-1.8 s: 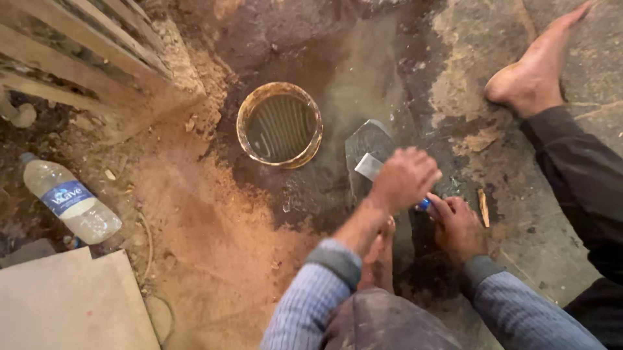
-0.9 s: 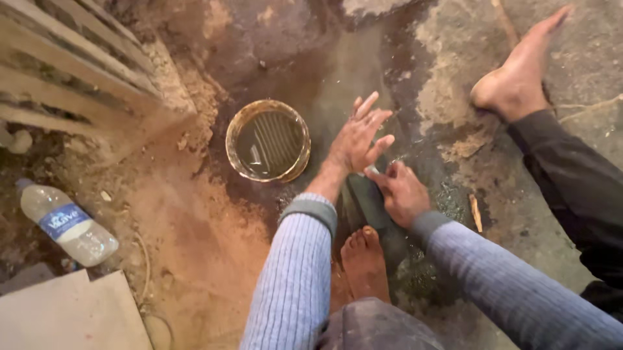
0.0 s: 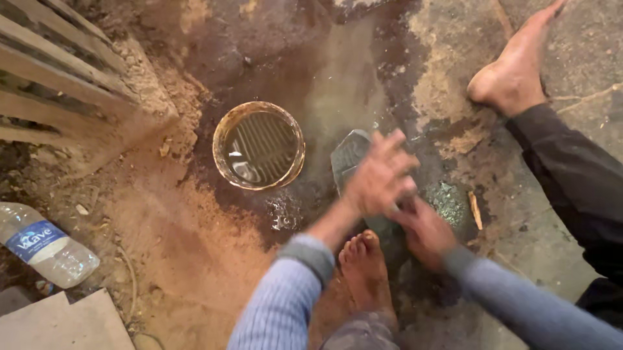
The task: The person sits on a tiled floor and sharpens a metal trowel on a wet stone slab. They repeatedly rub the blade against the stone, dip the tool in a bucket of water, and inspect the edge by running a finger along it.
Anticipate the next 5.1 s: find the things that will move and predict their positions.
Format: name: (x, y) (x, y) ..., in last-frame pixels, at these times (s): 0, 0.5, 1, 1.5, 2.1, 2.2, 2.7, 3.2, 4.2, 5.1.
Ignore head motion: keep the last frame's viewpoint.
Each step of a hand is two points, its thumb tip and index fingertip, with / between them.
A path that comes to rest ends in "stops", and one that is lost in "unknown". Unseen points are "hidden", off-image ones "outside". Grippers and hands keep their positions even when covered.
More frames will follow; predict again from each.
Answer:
wide steel chisel-like trowel with wooden handle and blue collar: hidden hidden (410, 220) (410, 221) (409, 223) (411, 221) (426, 207) (441, 193) (299, 159) (538, 293)
left hand: (409, 186)/(412, 165) (421, 208)/(424, 180) (434, 232)/(436, 189) (432, 235)/(430, 193) (432, 230)/(432, 191) (411, 193)/(408, 159) (424, 224)/(428, 186) (338, 176)/(339, 163) (299, 179)/(299, 150) (556, 176)/(515, 189)
right hand: (409, 223)/(386, 209) (417, 237)/(392, 226) (422, 248)/(397, 232) (413, 249)/(392, 236) (420, 250)/(397, 237) (403, 222)/(387, 211) (413, 233)/(403, 227) (449, 187)/(435, 174) (308, 152)/(296, 154) (559, 338)/(480, 251)

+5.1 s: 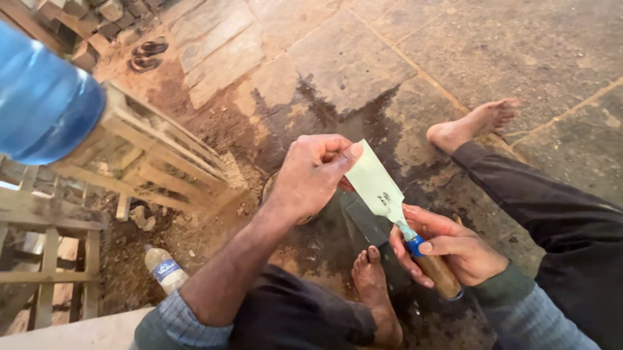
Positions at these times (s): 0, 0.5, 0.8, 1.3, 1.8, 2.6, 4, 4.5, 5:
wide steel chisel-like trowel with wooden handle and blue collar: (400, 219) (401, 218) (411, 220) (464, 251) (455, 235) (446, 235) (426, 249) (403, 242) (405, 250)
left hand: (356, 150)/(361, 163) (361, 143)/(354, 166) (363, 143)/(356, 161) (359, 216)/(351, 197) (349, 231)/(355, 201) (323, 214)/(322, 195) (332, 203)/(331, 201) (393, 250)/(377, 223) (407, 261)/(383, 232)
right hand: (425, 247)/(388, 214) (425, 240)/(394, 219) (437, 236)/(408, 213) (469, 259)/(462, 239) (457, 234)/(449, 221) (447, 239)/(439, 224) (433, 264)/(428, 234) (415, 256)/(405, 234) (425, 264)/(406, 248)

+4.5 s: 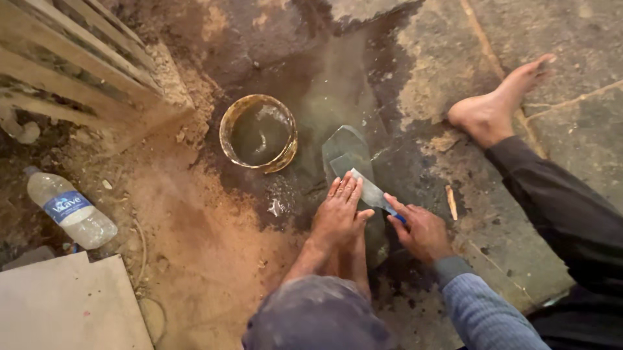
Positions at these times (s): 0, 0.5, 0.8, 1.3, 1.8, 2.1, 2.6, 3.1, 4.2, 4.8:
wide steel chisel-like trowel with wooden handle and blue collar: (384, 204) (384, 213) (354, 161) (358, 173) (378, 200) (357, 166) (349, 156) (355, 164) (364, 181) (373, 169)
left hand: (372, 213)/(358, 179) (386, 228)/(363, 190) (354, 168)/(334, 144) (361, 184)/(340, 156) (376, 216)/(358, 184) (354, 170)/(342, 150) (344, 158)/(333, 142) (350, 168)/(337, 151) (360, 184)/(345, 164) (380, 154)/(377, 122)
right hand: (391, 220)/(387, 195) (400, 229)/(383, 210) (369, 176)/(358, 166) (377, 187)/(363, 174) (398, 222)/(380, 204) (372, 182)/(358, 170) (364, 172)/(351, 161) (371, 182)/(356, 169) (384, 205)/(367, 186) (379, 194)/(367, 185)

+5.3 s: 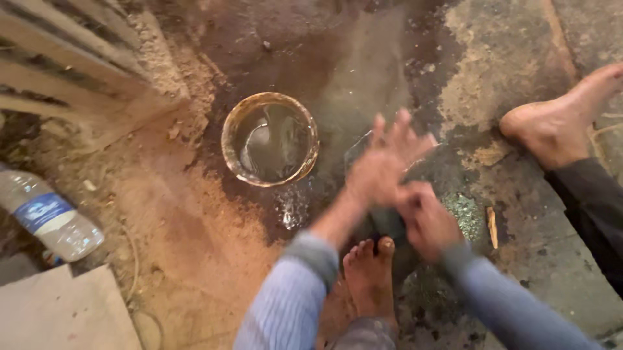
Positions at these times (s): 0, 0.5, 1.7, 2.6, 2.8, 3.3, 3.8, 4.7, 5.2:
wide steel chisel-like trowel with wooden handle and blue collar: (406, 202) (411, 227) hidden (408, 218) (410, 222) (426, 249) (425, 244) (376, 176) (415, 270)
left hand: (428, 192)/(429, 140) (447, 236)/(463, 185) (447, 232)/(464, 185) (453, 232)/(471, 181) (452, 235)/(468, 188) (464, 254)/(480, 208) (465, 252)/(480, 205) (419, 146)/(415, 111) (460, 257)/(436, 255)
right hand: (409, 219)/(400, 206) (425, 247)/(413, 236) (423, 253)/(415, 235) (435, 247)/(421, 232) (435, 249)/(423, 234) (450, 270)/(426, 251) (446, 266)/(427, 251) (404, 212)/(385, 184) (434, 279)/(414, 277)

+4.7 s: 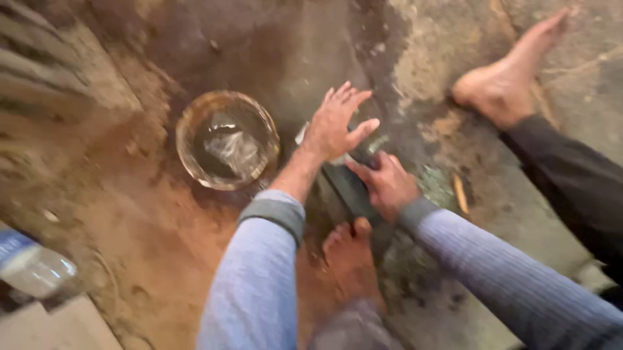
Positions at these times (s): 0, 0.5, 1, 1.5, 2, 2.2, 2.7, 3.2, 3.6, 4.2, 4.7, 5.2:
wide steel chisel-like trowel with wooden handle and blue collar: (343, 159) (392, 244) (397, 235) (400, 247) (403, 256) (386, 199) (388, 202) (416, 198) (295, 153) (378, 201) (554, 321) outside
left hand: (377, 124)/(369, 90) (431, 224)/(410, 226) (422, 219)/(412, 217) (429, 225)/(412, 226) (433, 232)/(413, 228) (420, 184)/(396, 176) (424, 197)/(391, 181) (232, 105)/(234, 111) (235, 96)/(246, 106) (313, 124)/(290, 82) outside unknown
right hand: (376, 191)/(354, 167) (411, 249)/(393, 251) (428, 263)/(414, 243) (428, 269)/(418, 256) (425, 274)/(413, 257) (414, 218)/(401, 206) (419, 221)/(404, 211) (452, 232)/(433, 207) (332, 181)/(310, 164) (448, 279)/(402, 205) (538, 316)/(507, 264) (583, 318)/(537, 259)

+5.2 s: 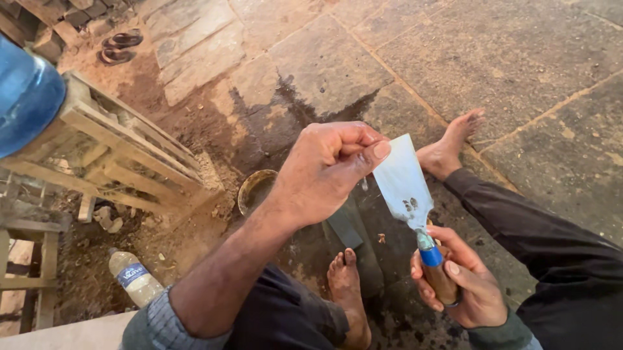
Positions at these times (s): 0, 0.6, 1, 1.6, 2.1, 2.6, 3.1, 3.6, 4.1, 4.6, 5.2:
wide steel chisel-like trowel with wooden handle and blue collar: (421, 228) (421, 217) (428, 220) (433, 225) (429, 230) (440, 231) (439, 227) (440, 228) (441, 228) (437, 225) (431, 228)
left hand: (386, 148)/(387, 155) (422, 186)/(422, 157) (419, 176)/(441, 160) (433, 174)/(450, 187) (464, 189)/(454, 193) (463, 196)/(472, 193) (440, 164)/(460, 196) (443, 169)/(463, 196) (440, 163)/(466, 194) (442, 163)/(461, 186) (449, 174)/(450, 190)
right hand: (453, 262)/(426, 232) (426, 264)/(432, 230) (423, 264)/(430, 230) (415, 265)/(417, 244) (410, 269)/(412, 247) (439, 265)/(419, 248) (435, 255)/(427, 241) (436, 257)/(428, 240) (438, 256)/(429, 239) (438, 255)/(422, 246) (428, 258)/(418, 249)

